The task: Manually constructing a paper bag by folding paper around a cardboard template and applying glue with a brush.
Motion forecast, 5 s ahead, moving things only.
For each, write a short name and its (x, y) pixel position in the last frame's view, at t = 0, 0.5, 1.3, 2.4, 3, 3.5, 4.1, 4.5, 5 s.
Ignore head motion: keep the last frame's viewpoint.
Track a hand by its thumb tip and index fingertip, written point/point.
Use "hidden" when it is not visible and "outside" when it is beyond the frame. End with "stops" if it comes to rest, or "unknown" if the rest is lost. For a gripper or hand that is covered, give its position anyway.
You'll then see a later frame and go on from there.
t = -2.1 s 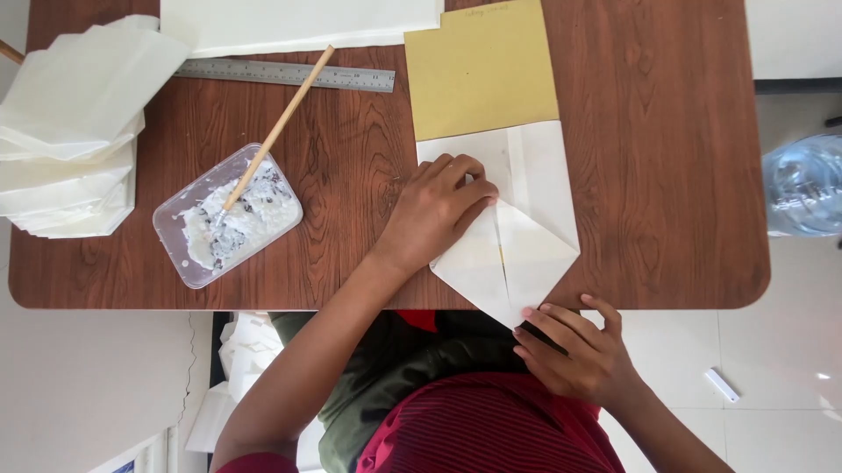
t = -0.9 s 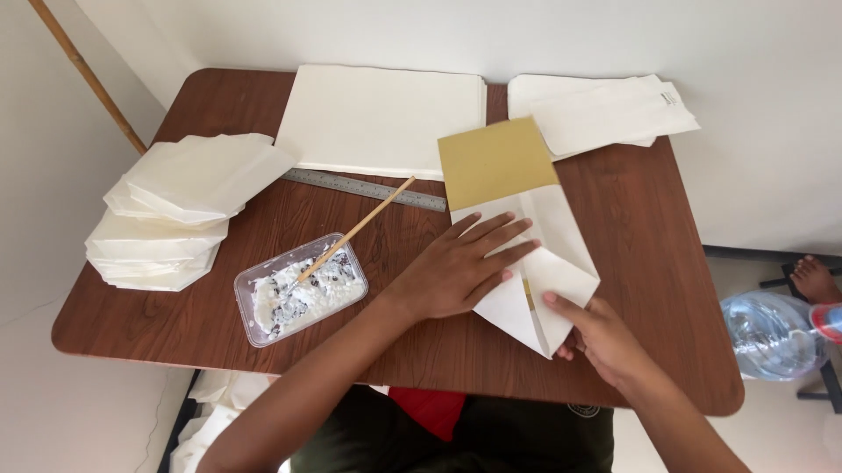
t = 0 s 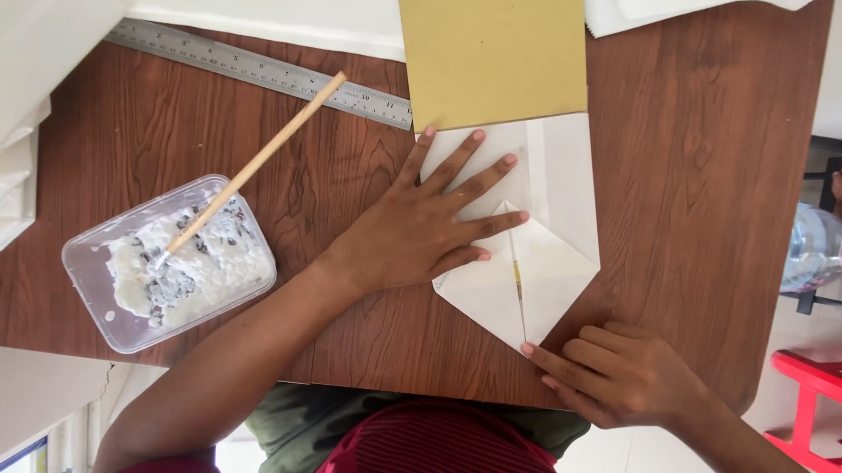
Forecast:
white paper bag: (510, 223) (511, 215) (516, 211) stops
left hand: (492, 257)/(531, 213) (458, 232)/(528, 234) (538, 331)/(520, 340) (543, 339)/(519, 342) (547, 337)/(531, 338) (547, 350)/(531, 353) (520, 279)/(539, 208) (518, 269)/(534, 203) (517, 270)/(535, 202)
right hand: (546, 374)/(529, 348) (546, 359)/(548, 364) (542, 328)/(556, 322) (561, 340)/(548, 323) (550, 339)/(544, 317) (549, 344)/(547, 316) (557, 344)/(556, 334) (558, 362)/(538, 344) (554, 375)/(561, 366)

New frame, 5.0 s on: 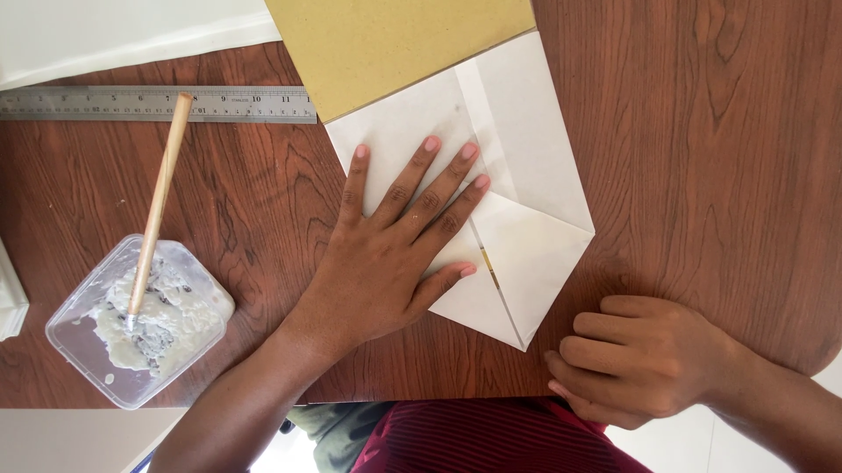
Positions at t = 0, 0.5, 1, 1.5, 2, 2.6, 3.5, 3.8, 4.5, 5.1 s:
white paper bag: (467, 191) (469, 190) (468, 188) (471, 192) (476, 194) (475, 211) (468, 242) (471, 235) stops
wooden glue brush: (158, 209) (158, 209) (158, 209) (158, 209) (158, 209) (158, 209) (158, 209) (158, 209) (158, 209) (112, 207)
left hand: (480, 266)/(488, 177) (476, 269)/(486, 178) (478, 271)/(484, 173) (464, 244)/(475, 165) (457, 234)/(465, 154) (455, 267)/(474, 191) (421, 355)/(456, 219) (425, 366)/(450, 225) (444, 303)/(469, 200) (472, 276)/(499, 197)
right hand: (546, 380)/(558, 363) (545, 373)/(533, 354) (548, 364)/(523, 341) (545, 350)/(516, 325) (548, 387)/(526, 364) (528, 377)/(497, 304) (516, 455)/(496, 416) (486, 363)/(454, 293) (361, 239)/(356, 187) (57, 171)/(91, 195)

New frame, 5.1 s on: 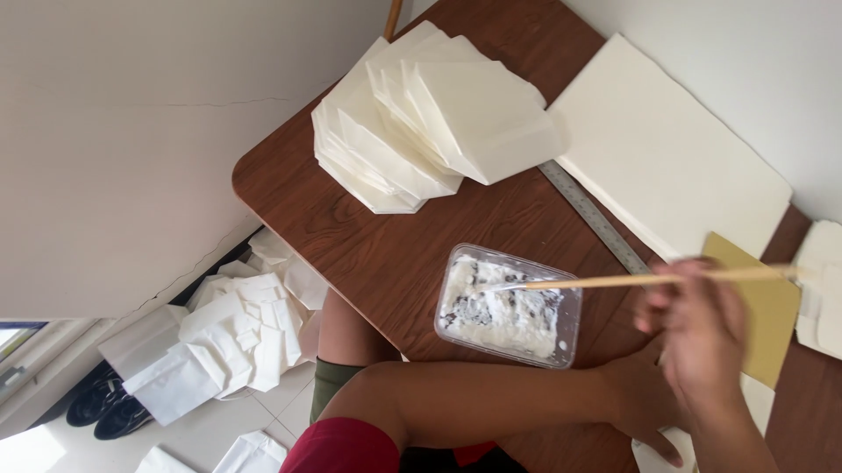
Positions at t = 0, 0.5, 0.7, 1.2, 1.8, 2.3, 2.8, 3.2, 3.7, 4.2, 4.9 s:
wooden glue brush: (641, 280) (668, 336) (673, 325) (715, 353) outside outside outside outside outside outside outside
left hand: (679, 466)/(705, 433) (672, 469)/(703, 429) (678, 468)/(717, 416) (676, 458)/(704, 424) (692, 466)/(725, 417) outside/(732, 422) outside/(734, 422) stops
right hand: (686, 269)/(669, 280) (703, 334)/(682, 335) (712, 321)/(689, 323) (807, 346)/(803, 344) outside outside outside outside outside outside outside

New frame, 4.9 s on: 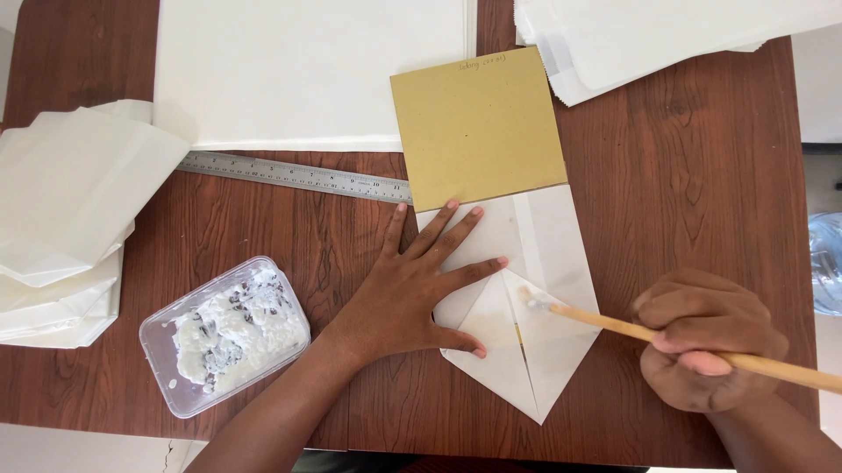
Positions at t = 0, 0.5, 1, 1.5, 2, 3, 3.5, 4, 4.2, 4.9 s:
wooden glue brush: (697, 351) (715, 338) (700, 332) (715, 330) (677, 324) (679, 286) (569, 247) (423, 194) (306, 236) (285, 240)
left hand: (487, 355)/(504, 261) (486, 356)/(503, 262) (486, 354)/(504, 261) (484, 357)/(501, 262) (482, 360)/(498, 257) (482, 360)/(497, 260) (494, 349)/(509, 249) (507, 340)/(517, 246) (511, 336)/(517, 245) (475, 315)/(480, 273)
right hand: (705, 358)/(664, 339) (777, 358)/(716, 334) (717, 335)/(674, 322) (798, 350)/(744, 327) (705, 344)/(703, 324) (739, 274)/(715, 270) unknown

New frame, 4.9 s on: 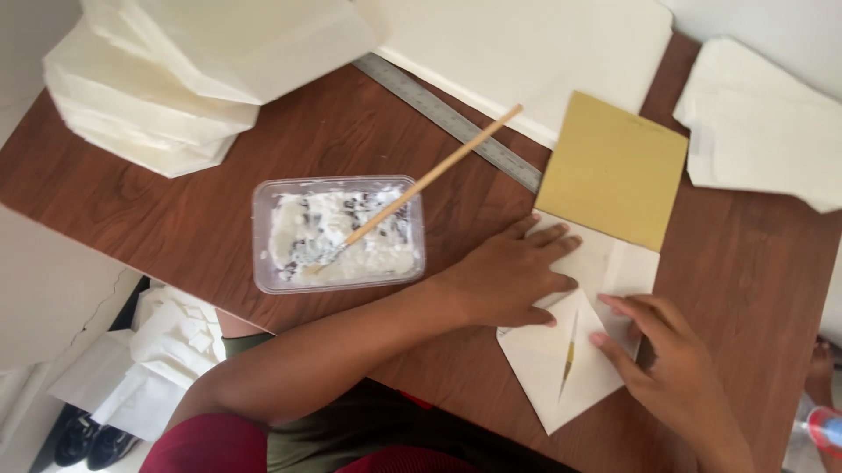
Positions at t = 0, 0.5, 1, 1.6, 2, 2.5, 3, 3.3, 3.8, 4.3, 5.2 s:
left hand: (550, 324)/(566, 290) (558, 323)/(560, 303) (558, 322)/(570, 307) (579, 323)/(578, 318) (595, 337)/(592, 313) (629, 319)/(612, 319) (601, 306)/(591, 309) (624, 304)/(604, 306) (618, 302)/(591, 304) (624, 305)/(582, 291) (587, 380)/(587, 337)
right hand: (598, 339)/(602, 300) (599, 344)/(600, 308) (593, 346)/(595, 315) (593, 347)/(601, 325) (591, 346)/(592, 326) (593, 344)/(594, 330) (595, 351)/(594, 323) (592, 350)/(598, 332) (608, 349)/(607, 334) (599, 349)/(608, 333) (602, 307)/(585, 302)

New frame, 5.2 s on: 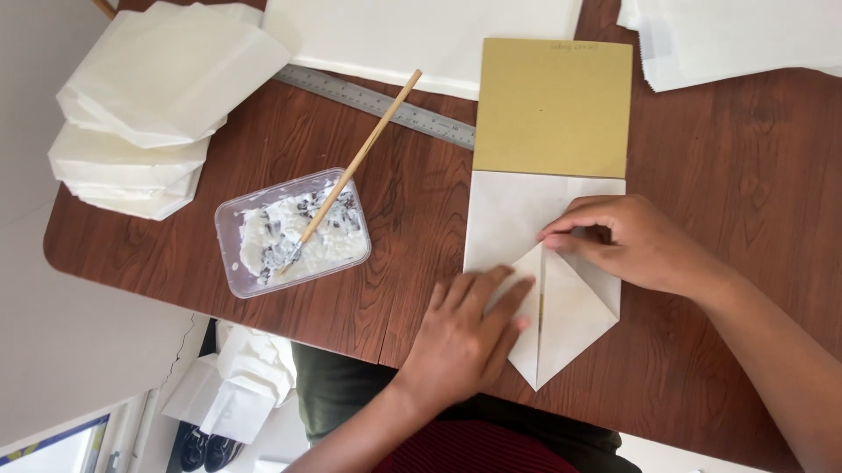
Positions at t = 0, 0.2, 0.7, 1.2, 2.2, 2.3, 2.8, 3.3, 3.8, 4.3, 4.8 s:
white paper bag: (543, 269) (543, 272) (546, 270) (549, 257) (548, 251) (548, 251) (550, 246) (548, 250) stops
left hand: (529, 322)/(527, 279) (543, 260)/(529, 244) (545, 236)/(544, 241) (551, 227)/(531, 234) (551, 220)/(535, 228) (551, 220)/(533, 228) stops
right hand: (547, 246)/(537, 245) (569, 250)/(555, 247) (571, 273)/(568, 270) (538, 358)/(532, 311) (525, 385)/(519, 320) (525, 384)/(521, 321) (538, 340)/(546, 283) (531, 361)/(532, 305) (527, 361)/(536, 318) (520, 353)/(526, 279) (586, 302)/(574, 274)

